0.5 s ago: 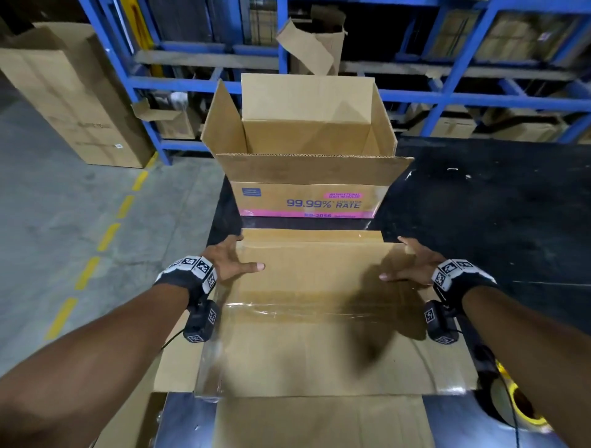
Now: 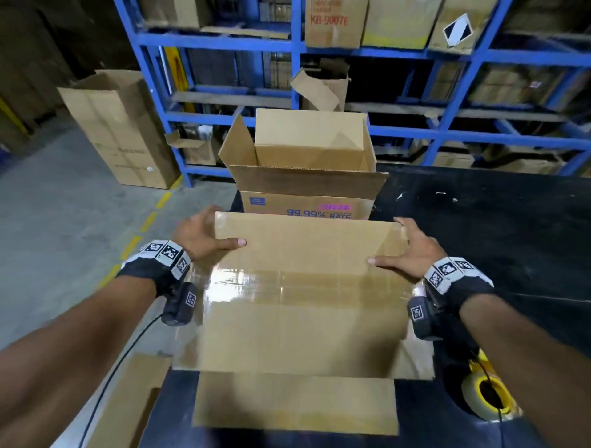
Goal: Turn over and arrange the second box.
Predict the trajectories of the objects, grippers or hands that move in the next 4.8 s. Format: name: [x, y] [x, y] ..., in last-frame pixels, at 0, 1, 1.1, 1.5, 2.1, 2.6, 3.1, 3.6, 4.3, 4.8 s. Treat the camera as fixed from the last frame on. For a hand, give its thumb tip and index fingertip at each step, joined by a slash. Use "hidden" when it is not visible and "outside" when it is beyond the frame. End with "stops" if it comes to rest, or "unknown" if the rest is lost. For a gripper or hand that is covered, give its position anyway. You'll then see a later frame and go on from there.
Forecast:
Glodway cardboard box with grey stripe: [307, 296] [292, 281] [290, 290] [292, 320] [299, 303] [301, 255] [302, 291] [289, 290] stops
left hand: [246, 241]/[224, 216] [180, 331]/[151, 254] [181, 351]/[147, 271] [203, 349]/[179, 284] [225, 282]/[211, 236] [214, 277]/[161, 199] [200, 336]/[188, 318] [141, 343]/[169, 342] [175, 360]/[204, 341] [160, 314]/[188, 319]
right hand: [367, 261]/[393, 220] [382, 331]/[443, 267] [378, 349]/[443, 283] [367, 354]/[421, 299] [368, 292]/[398, 248] [373, 301]/[447, 220] [387, 358]/[414, 329] [427, 354]/[410, 349] [394, 377]/[375, 347] [425, 330]/[398, 330]

